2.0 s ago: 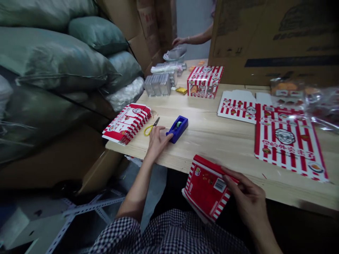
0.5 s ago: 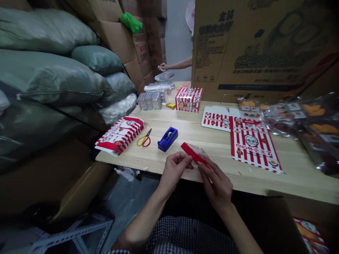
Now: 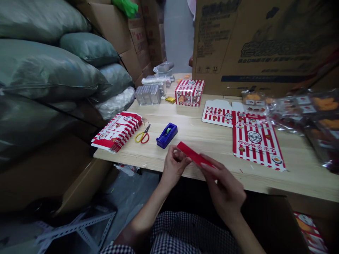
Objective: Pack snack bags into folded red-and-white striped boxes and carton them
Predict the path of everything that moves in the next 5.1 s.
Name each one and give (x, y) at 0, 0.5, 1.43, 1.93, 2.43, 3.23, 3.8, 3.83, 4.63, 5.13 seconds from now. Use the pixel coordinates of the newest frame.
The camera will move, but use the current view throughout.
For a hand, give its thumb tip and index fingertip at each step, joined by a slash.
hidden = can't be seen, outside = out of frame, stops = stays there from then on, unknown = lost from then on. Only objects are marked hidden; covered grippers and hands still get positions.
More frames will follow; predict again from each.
red-and-white striped box: (195, 157) (202, 168) (195, 154) (194, 153) (193, 151) (190, 158) (194, 159) (194, 160) (193, 168) (193, 170)
clear plastic snack bag: hidden hidden (299, 109) (297, 108) (325, 95) (148, 163) (152, 182) (151, 181) (158, 171) (161, 174)
left hand: (192, 157)/(183, 148) (193, 155)/(195, 152) (180, 152)/(185, 143) unknown
right hand: (207, 173)/(204, 166) (236, 160)/(234, 156) (291, 108)/(297, 108) (272, 110)/(278, 108) (334, 112)/(336, 108) (202, 172)/(190, 144) (201, 174)/(185, 149) (202, 174)/(186, 150) (193, 184)/(183, 158) (191, 188)/(182, 161)

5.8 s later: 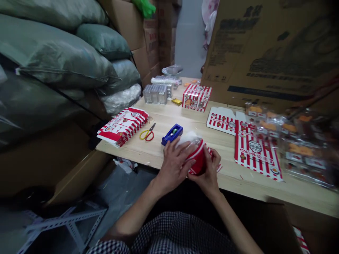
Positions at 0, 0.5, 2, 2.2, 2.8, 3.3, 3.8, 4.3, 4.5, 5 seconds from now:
red-and-white striped box: (199, 157) (213, 158) (208, 159) (208, 156) (203, 188) (196, 220) (197, 221) (196, 220) (197, 219) (196, 216)
clear plastic snack bag: (191, 143) (213, 153) (209, 151) (210, 148) (207, 159) hidden hidden hidden hidden hidden
left hand: (192, 161)/(198, 146) (207, 159)/(209, 152) (200, 146)/(199, 145) (200, 145)/(198, 145) (198, 156)/(200, 146) (185, 185)/(190, 183) (187, 189)/(194, 184) (190, 186)/(195, 186) (194, 187)/(198, 184) (195, 184)/(199, 181)
right hand: (188, 168)/(207, 146) (229, 163)/(235, 149) (226, 151)/(222, 149) (237, 150)/(224, 144) (219, 164)/(215, 157) (209, 191)/(206, 188) (214, 195)/(204, 190) (211, 192)/(203, 190) (209, 190)/(203, 186) (208, 185)/(202, 181)

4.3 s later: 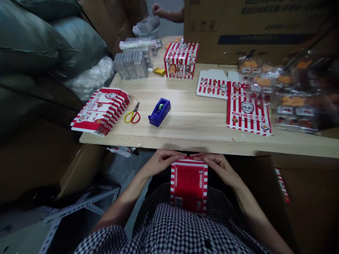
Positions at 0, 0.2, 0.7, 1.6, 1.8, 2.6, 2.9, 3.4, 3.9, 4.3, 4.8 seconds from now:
left hand: (180, 159)/(186, 158) (185, 159)/(189, 155) (185, 156)/(190, 152) (188, 152)/(192, 149) (188, 150)/(193, 149) (190, 162)/(192, 160) (189, 163)/(189, 162) (187, 163)/(187, 163) (184, 161)/(185, 161) (184, 158)/(183, 157) (187, 163)/(189, 164)
right hand: (202, 160)/(194, 160) (199, 159)/(194, 156) (198, 154)/(192, 152) (199, 154)/(193, 151) (198, 152)/(191, 150) (197, 162)/(193, 160) (197, 163)/(192, 162) (200, 162)/(192, 160) (201, 161)/(192, 157) (196, 157)/(190, 155) (207, 171)/(199, 162)

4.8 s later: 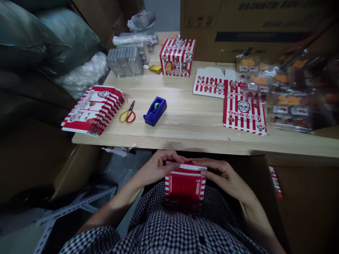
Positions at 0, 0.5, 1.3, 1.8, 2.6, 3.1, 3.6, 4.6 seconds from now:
red-and-white striped box: (185, 187) (186, 187) (184, 189) (182, 189) (186, 167) (190, 166) (191, 160) (191, 141)
left hand: (182, 165)/(184, 165) (184, 171)/(187, 164) (172, 165)/(183, 160) (172, 169)/(180, 162) (154, 125)/(152, 119) (150, 111)/(148, 116) (147, 120)/(145, 125) (188, 138)/(175, 121)
right hand: (202, 172)/(193, 163) (202, 171)/(194, 163) (196, 171)/(191, 163) (196, 170)/(190, 166) (193, 156)/(188, 151) (202, 156)/(197, 151) (209, 151)/(208, 144) (199, 152)/(194, 145)

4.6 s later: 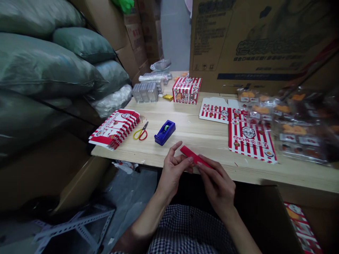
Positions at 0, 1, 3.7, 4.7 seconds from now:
red-and-white striped box: (196, 160) (207, 161) hidden hidden
red-and-white striped box: (114, 127) (114, 127) (156, 149) (197, 177)
left hand: (193, 157)/(182, 142) (202, 184)/(215, 183) (138, 152)/(131, 139) (191, 172)/(192, 166)
right hand: (203, 172)/(198, 164) (243, 179)/(229, 165) unknown

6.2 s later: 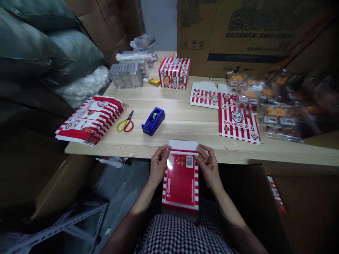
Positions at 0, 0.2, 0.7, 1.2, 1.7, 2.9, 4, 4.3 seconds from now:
red-and-white striped box: (182, 178) (185, 181) (179, 187) (181, 186) (181, 186) (183, 190) (186, 189) (187, 191)
left hand: (169, 151)/(171, 149) (169, 154)/(171, 151) (168, 158)/(171, 162) (168, 160)/(165, 156) (170, 156)/(166, 151) (173, 161)/(179, 156) (181, 161)/(186, 158) (178, 167)/(187, 158)
right hand: (197, 156)/(200, 146) (197, 157)/(198, 152) (192, 160)/(190, 162) (194, 159)/(195, 160) (192, 159)/(196, 153) (194, 160)/(189, 156) (194, 161)/(189, 160) (199, 165)/(190, 160)

